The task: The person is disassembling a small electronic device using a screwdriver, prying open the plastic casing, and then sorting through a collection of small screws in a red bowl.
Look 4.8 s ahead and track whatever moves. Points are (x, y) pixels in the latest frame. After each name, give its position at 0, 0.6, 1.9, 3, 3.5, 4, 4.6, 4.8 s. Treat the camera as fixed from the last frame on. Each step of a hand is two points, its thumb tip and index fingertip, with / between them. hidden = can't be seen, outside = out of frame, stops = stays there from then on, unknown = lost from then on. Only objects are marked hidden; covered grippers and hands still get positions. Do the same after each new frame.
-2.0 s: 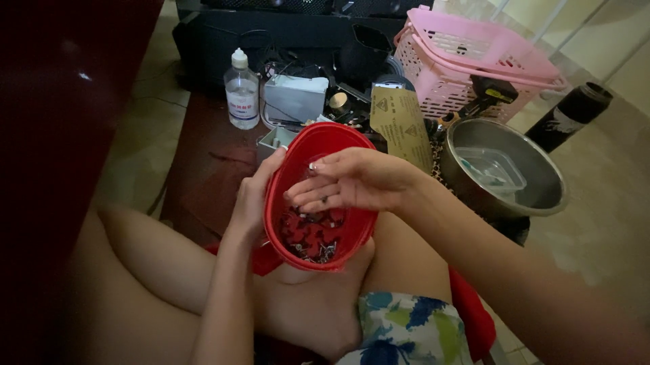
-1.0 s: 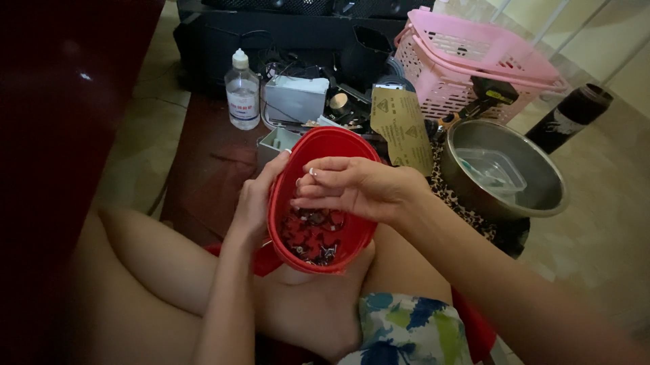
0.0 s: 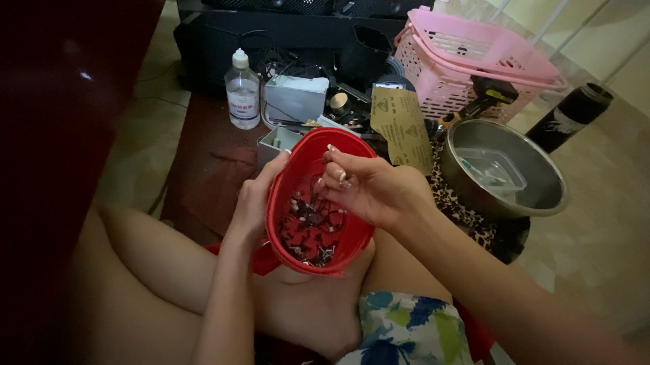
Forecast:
left hand: (288, 152)/(305, 192) (288, 153)/(304, 195) (280, 147)/(302, 188) (284, 148)/(302, 189) (285, 159)/(303, 168) (282, 147)/(302, 185) (285, 148)/(301, 193) (286, 148)/(302, 193)
right hand: (335, 146)/(336, 158) (337, 149)/(323, 152) (313, 214)/(307, 210) (320, 205)/(320, 210) (329, 245)/(326, 241) (328, 243)/(324, 242) (326, 238)/(319, 239) (322, 201)/(315, 210)

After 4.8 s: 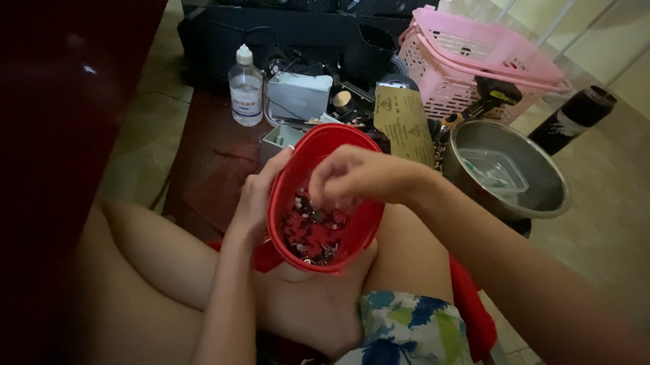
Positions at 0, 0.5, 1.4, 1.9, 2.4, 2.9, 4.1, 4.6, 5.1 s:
left hand: (290, 146)/(305, 191) (290, 150)/(308, 189) (288, 144)/(308, 186) (291, 144)/(312, 184) (278, 149)/(304, 161) (285, 142)/(309, 179) (289, 143)/(312, 178) (279, 149)/(302, 157) (292, 141)/(314, 174)
right hand: (326, 199)/(318, 208) (342, 165)/(334, 163) (315, 178)/(308, 188) (320, 237)/(304, 256) (323, 197)/(295, 202) (319, 200)/(298, 207) (328, 211)/(311, 216) (324, 221)/(307, 227) (319, 216)/(295, 234)

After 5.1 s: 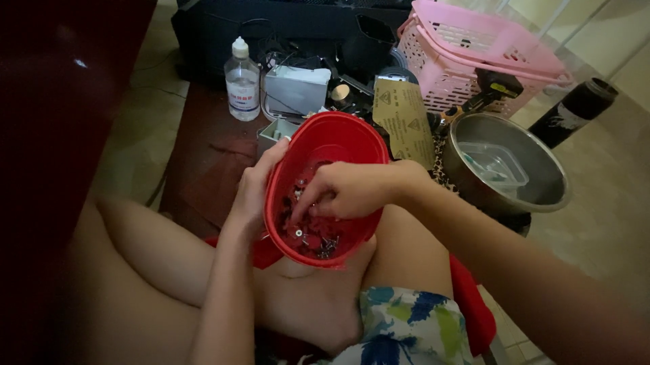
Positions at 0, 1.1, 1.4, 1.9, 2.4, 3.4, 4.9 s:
left hand: (290, 135)/(312, 168) (286, 134)/(306, 176) (286, 137)/(310, 176) (284, 135)/(307, 175) (282, 135)/(304, 181) (285, 137)/(309, 163) (280, 134)/(306, 159)
right hand: (318, 211)/(293, 229) (317, 252)/(303, 245) (320, 251)/(304, 245) (320, 248)/(310, 243) (322, 190)/(312, 194) (326, 231)/(323, 245) (320, 252)/(314, 252)

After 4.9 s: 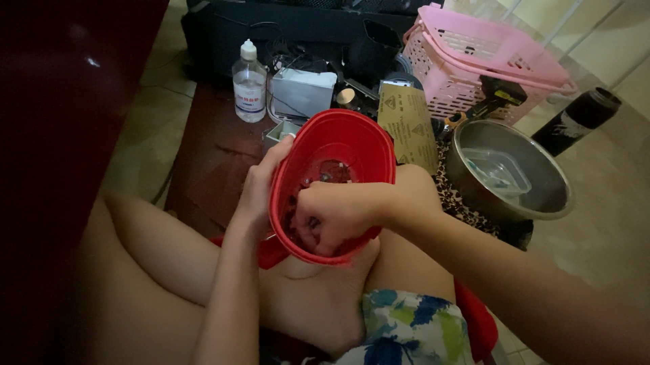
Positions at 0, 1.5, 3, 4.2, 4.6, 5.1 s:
red plastic bowl: (332, 188) (327, 189) (324, 188) (230, 122) (226, 130) (239, 129)
bunch of small black screws: hidden (340, 168) (343, 166) (344, 117) (357, 122) (357, 136)
left hand: (286, 137)/(310, 162) (281, 144)/(306, 152) (278, 144)/(302, 150) (196, 80)/(197, 95) (191, 105)/(202, 111) (214, 110)/(208, 122)
right hand: (324, 254)/(317, 254) (373, 123)/(312, 136) (363, 144)/(313, 138) (349, 92)/(335, 93) (362, 100)/(348, 100) (360, 120)/(347, 114)

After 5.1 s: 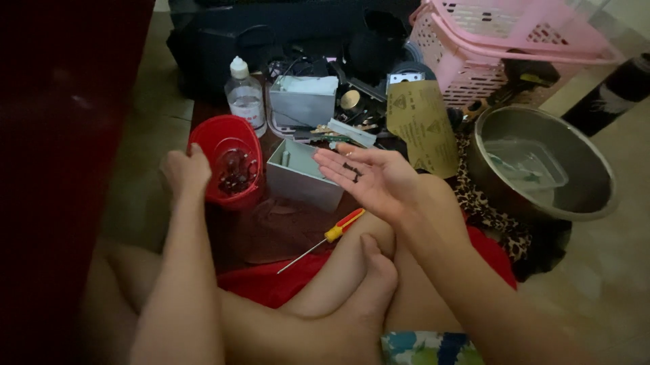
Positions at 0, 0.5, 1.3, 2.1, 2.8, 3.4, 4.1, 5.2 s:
bunch of small black screws: (352, 171) (373, 182) (362, 219) (339, 239) (337, 244) (328, 248) (323, 251) (257, 231)
left hand: (196, 149)/(193, 160) (316, 155)/(317, 155) (281, 191)/(295, 171) (272, 207)/(349, 172) (250, 217)/(343, 176) (240, 222)/(332, 178) (235, 222)/(322, 172) (198, 211)/(240, 167)
right hand: (353, 154)/(338, 145) (377, 164)/(363, 151) (427, 181)/(343, 173) (365, 217)/(358, 196) (373, 245)/(355, 232) (363, 254)/(348, 254) (345, 275)/(344, 251) (250, 145)/(258, 137)

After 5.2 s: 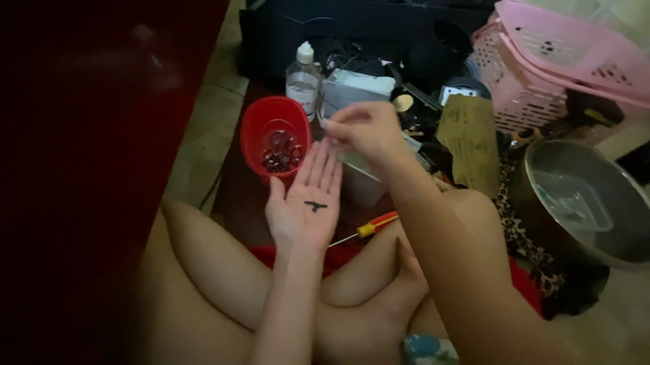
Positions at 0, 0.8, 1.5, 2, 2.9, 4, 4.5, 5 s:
red plastic bowl: (276, 138) (276, 138) (276, 138) (276, 138) (276, 138) (276, 138) (273, 147) (261, 138)
bunch of small black screws: (316, 206) (334, 193) (337, 212) (331, 235) hidden hidden hidden hidden
open gray plastic casing: (359, 173) (359, 173) (359, 173) (359, 173) (360, 174) (424, 147) (420, 152) (424, 149)
left hand: (269, 177)/(311, 145) (263, 161)/(330, 123) (284, 178)/(340, 143) (319, 202)/(337, 196) (297, 195)/(306, 187) (325, 198)/(328, 196) (318, 185)/(321, 186) (325, 174)/(327, 174)
right hand: (326, 126)/(332, 120) (353, 205)/(351, 185) (344, 215)/(352, 203) (417, 195)/(417, 200) (389, 182)/(392, 198) (447, 176)/(444, 188) (440, 180)/(437, 196) (444, 177)/(438, 192)

